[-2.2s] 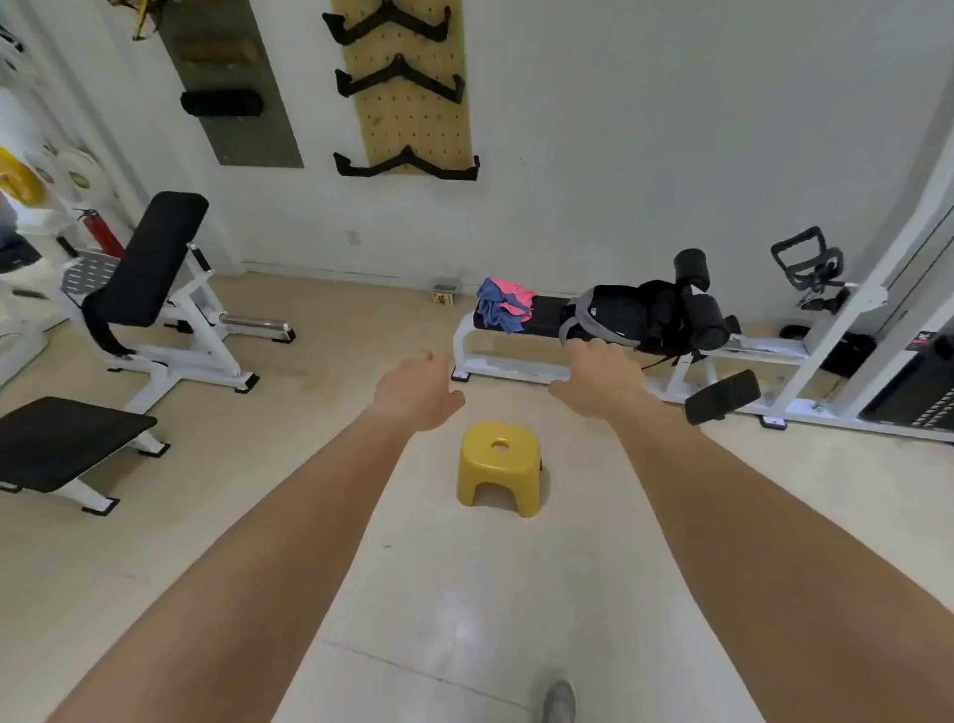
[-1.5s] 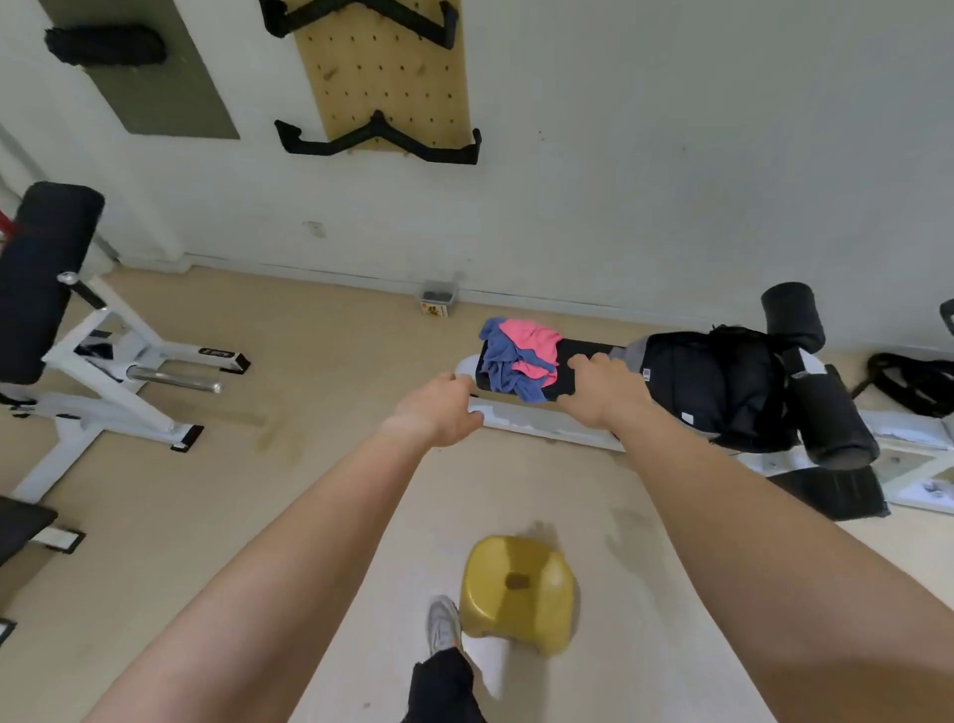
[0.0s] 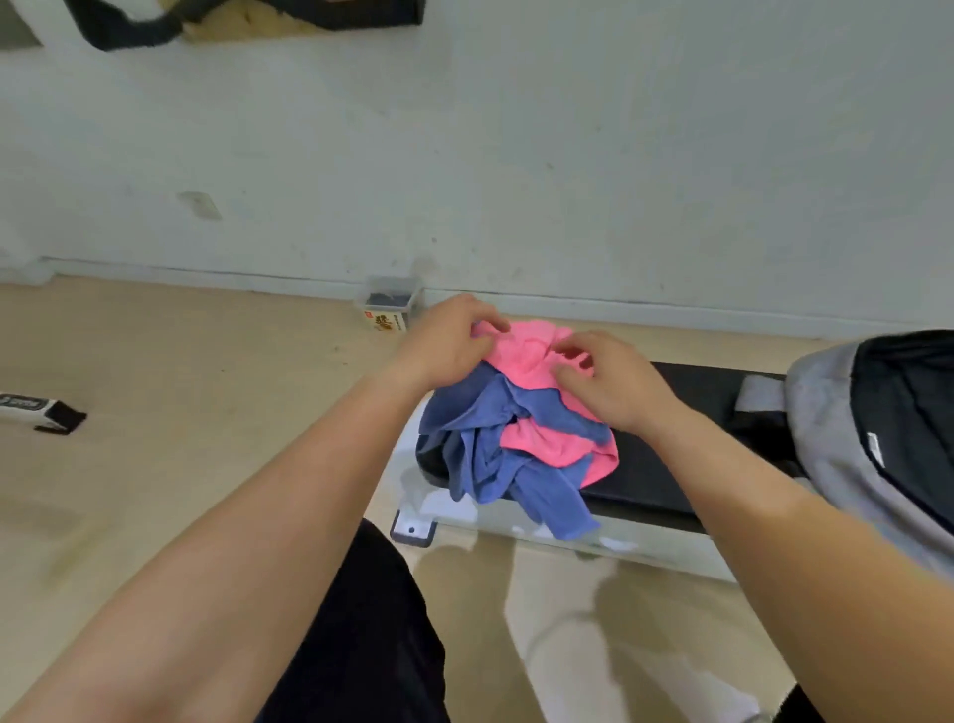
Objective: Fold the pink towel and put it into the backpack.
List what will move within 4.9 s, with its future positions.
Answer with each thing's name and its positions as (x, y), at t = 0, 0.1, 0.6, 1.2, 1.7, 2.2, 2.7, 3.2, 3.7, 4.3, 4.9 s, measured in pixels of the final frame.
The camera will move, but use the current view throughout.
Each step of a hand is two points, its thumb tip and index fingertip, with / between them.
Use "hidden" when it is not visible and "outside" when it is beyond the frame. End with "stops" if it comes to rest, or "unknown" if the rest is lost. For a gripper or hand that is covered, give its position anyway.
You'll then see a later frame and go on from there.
pink towel: (528, 352) (529, 355) (573, 293) (783, 120) (688, 379) (638, 409) (667, 225) (707, 316) (679, 396) (677, 425) (680, 415)
left hand: (488, 337)/(505, 330) (482, 367)/(510, 351) (506, 258)/(525, 261) outside (672, 265)/(695, 264) (545, 396)/(537, 348) (545, 396)/(539, 357) (635, 322)/(617, 284) (619, 328)/(627, 328) (654, 369)/(670, 354) (639, 365)/(631, 353)
right hand: (558, 372)/(554, 353) (544, 399)/(534, 371) (609, 226)/(603, 237) outside (656, 339)/(668, 299) (587, 360)/(589, 347) (692, 146)/(689, 143) (724, 238)/(713, 225) (713, 349)/(715, 325) (662, 376)/(666, 360) (710, 362)/(720, 377)

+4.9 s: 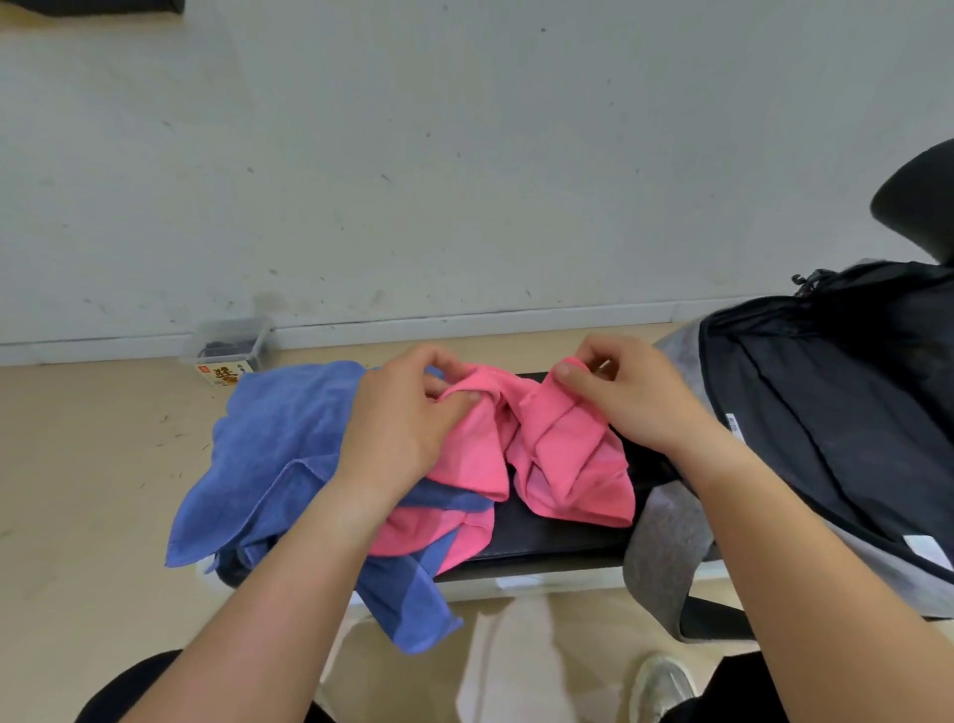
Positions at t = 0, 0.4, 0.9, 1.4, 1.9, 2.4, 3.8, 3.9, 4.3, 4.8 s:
pink towel: (537, 440) (521, 450) (535, 455) (555, 459) (559, 460) (570, 403) (616, 340) (607, 339) (594, 361) (609, 366)
left hand: (478, 387)/(465, 374) (473, 389)/(474, 348) (510, 419)/(503, 407) (550, 389)/(520, 414) (555, 398)/(515, 412) (539, 387)/(530, 378) (520, 341)/(528, 316) (482, 355)/(496, 336) (395, 349)/(409, 338) (464, 363)/(444, 344)
right hand: (558, 369)/(572, 384) (509, 387)/(508, 386) (520, 374)/(524, 385) (557, 391)/(558, 397) (554, 407)/(560, 399) (594, 233)/(587, 224) (650, 84)/(637, 92) (668, 82)/(654, 93) (747, 162)/(732, 171) (785, 166)/(757, 173)

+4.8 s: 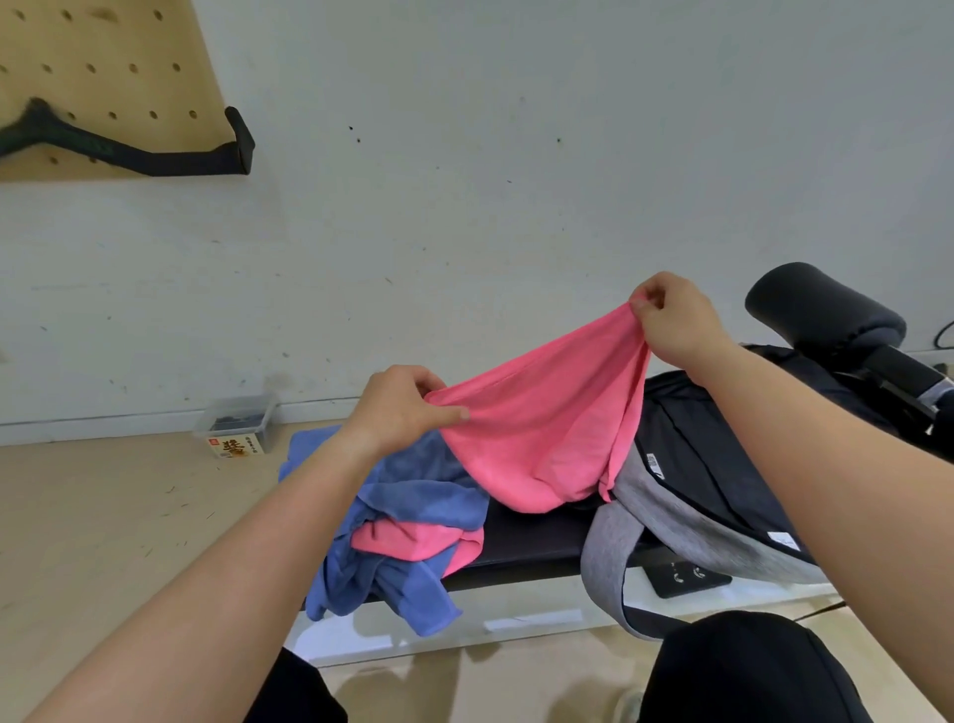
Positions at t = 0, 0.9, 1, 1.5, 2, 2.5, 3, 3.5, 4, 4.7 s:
pink towel: (555, 414) (529, 341) (544, 348) (542, 425) (548, 468) (546, 476) (577, 464) (579, 461) (586, 465) (567, 467)
left hand: (463, 414)/(450, 403) (412, 213)/(402, 212) (411, 216)/(401, 216) (452, 333)/(448, 335) (461, 419)/(460, 421) (469, 514)/(474, 507) (469, 480)/(482, 460) (487, 464)/(477, 445) (474, 471)/(502, 453) (478, 519)/(475, 500)
right hand: (643, 298)/(631, 300) (700, 210)/(685, 217) (697, 209)/(683, 217) (626, 315)/(623, 318) (640, 381)/(634, 411) (633, 491)/(622, 480) (489, 488)/(484, 463) (496, 468)/(489, 458) (502, 455)/(497, 454) (496, 494)/(497, 497)

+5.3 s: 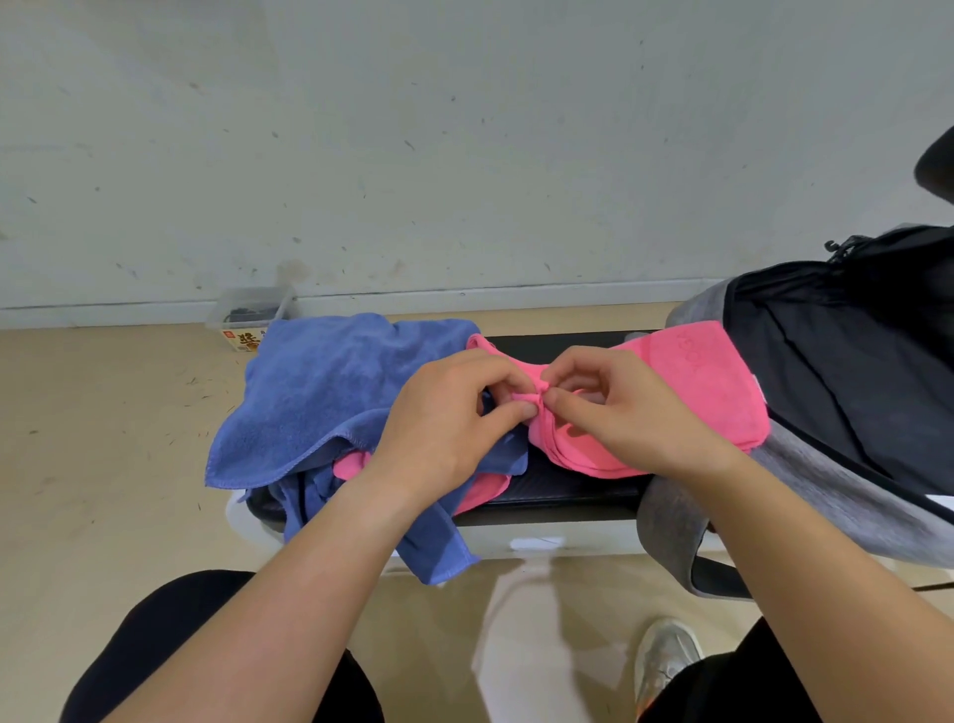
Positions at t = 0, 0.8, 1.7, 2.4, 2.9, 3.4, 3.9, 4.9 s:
pink towel: (663, 385) (619, 367) (616, 313) (547, 348) (545, 406) (551, 405) (550, 419) (555, 428)
left hand: (536, 405)/(539, 401) (535, 369)/(511, 336) (537, 112)/(531, 151) (503, 235)/(505, 232) (500, 440)/(499, 425) (533, 452)/(515, 445) (510, 377)/(504, 355) (527, 399)/(509, 357)
right hand: (540, 392)/(537, 396) (608, 312)/(609, 291) (724, 120)/(723, 139) (628, 252)/(605, 238) (630, 436)/(614, 421) (616, 445)/(610, 443) (564, 398)/(545, 345) (574, 410)/(580, 357)

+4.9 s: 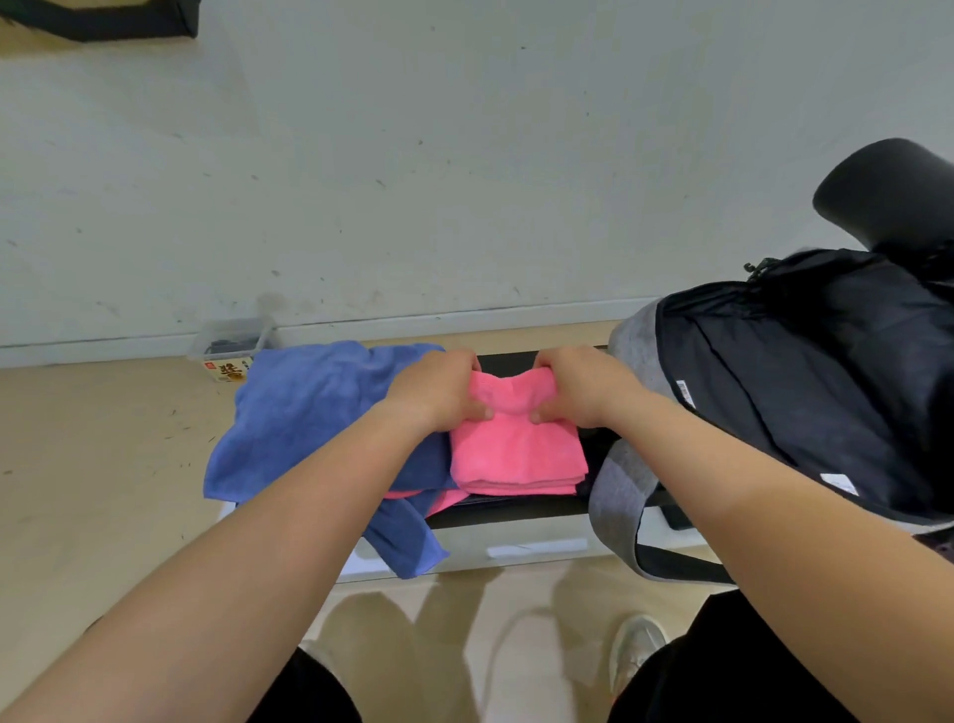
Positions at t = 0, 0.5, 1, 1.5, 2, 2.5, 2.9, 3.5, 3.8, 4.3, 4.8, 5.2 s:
pink towel: (516, 435) (517, 422) (517, 419) (520, 434) (514, 443) (514, 448) (525, 445) (658, 348) (730, 313) (725, 327) (729, 315) (729, 317)
left hand: (490, 411)/(473, 374) (472, 388)/(470, 368) (471, 401)/(484, 373) (478, 437)/(480, 416) (490, 423)/(463, 447) (495, 430)/(492, 399) (518, 458)/(503, 401) (650, 348)/(615, 318) (716, 296)/(690, 270) (696, 301)/(691, 296) (680, 287)/(685, 288) (678, 302)/(685, 295)
right hand: (531, 419)/(535, 372) (542, 408)/(538, 370) (559, 393)/(553, 373) (568, 435)/(560, 417) (522, 424)/(551, 432) (536, 444)/(538, 412) (532, 458)/(545, 403) (714, 346)/(726, 327) (794, 304)/(794, 300) (795, 310)/(797, 303) (696, 325)/(726, 320) (696, 336)/(731, 308)

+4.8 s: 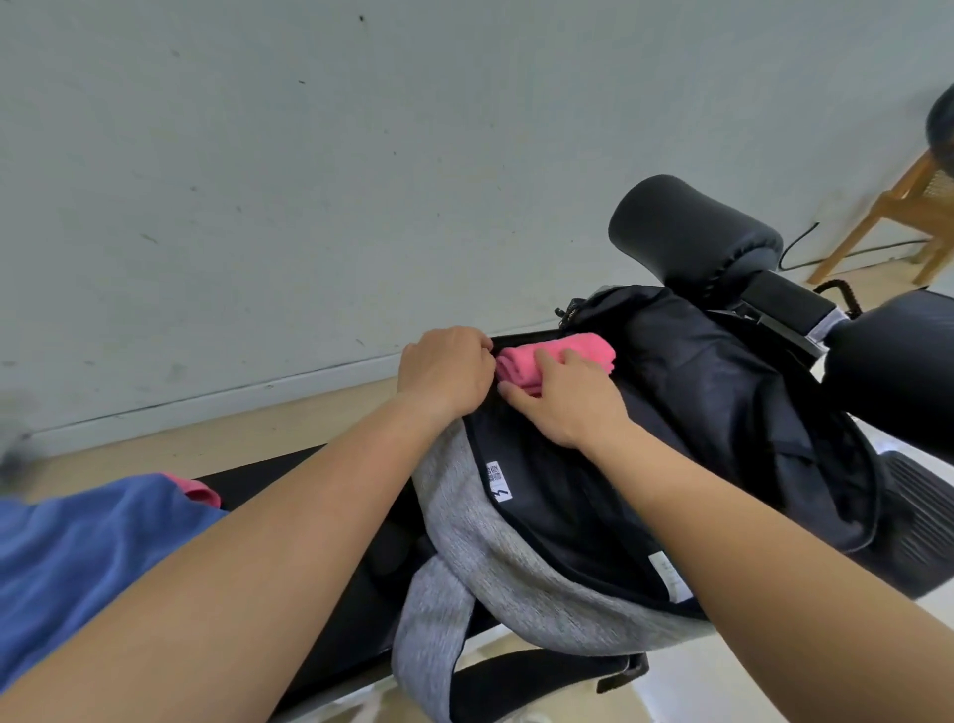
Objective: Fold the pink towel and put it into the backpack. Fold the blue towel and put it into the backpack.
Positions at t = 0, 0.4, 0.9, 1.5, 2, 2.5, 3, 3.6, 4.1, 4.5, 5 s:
blue towel: (82, 552) (82, 552) (82, 552) (216, 529) (255, 535) (257, 557) (254, 566) (234, 566) (216, 460) (238, 366) (226, 487)
left hand: (479, 346)/(490, 344) (480, 364)/(492, 351) (431, 399)/(427, 363) outside outside outside outside/(35, 561) outside outside outside outside
right hand: (508, 385)/(543, 370) (514, 393)/(548, 355) (507, 403)/(528, 375) (13, 578)/(34, 529) (159, 527)/(180, 508) (92, 510)/(91, 508) (66, 560)/(65, 544) (65, 570)/(45, 556) (42, 403)/(65, 416) outside outside

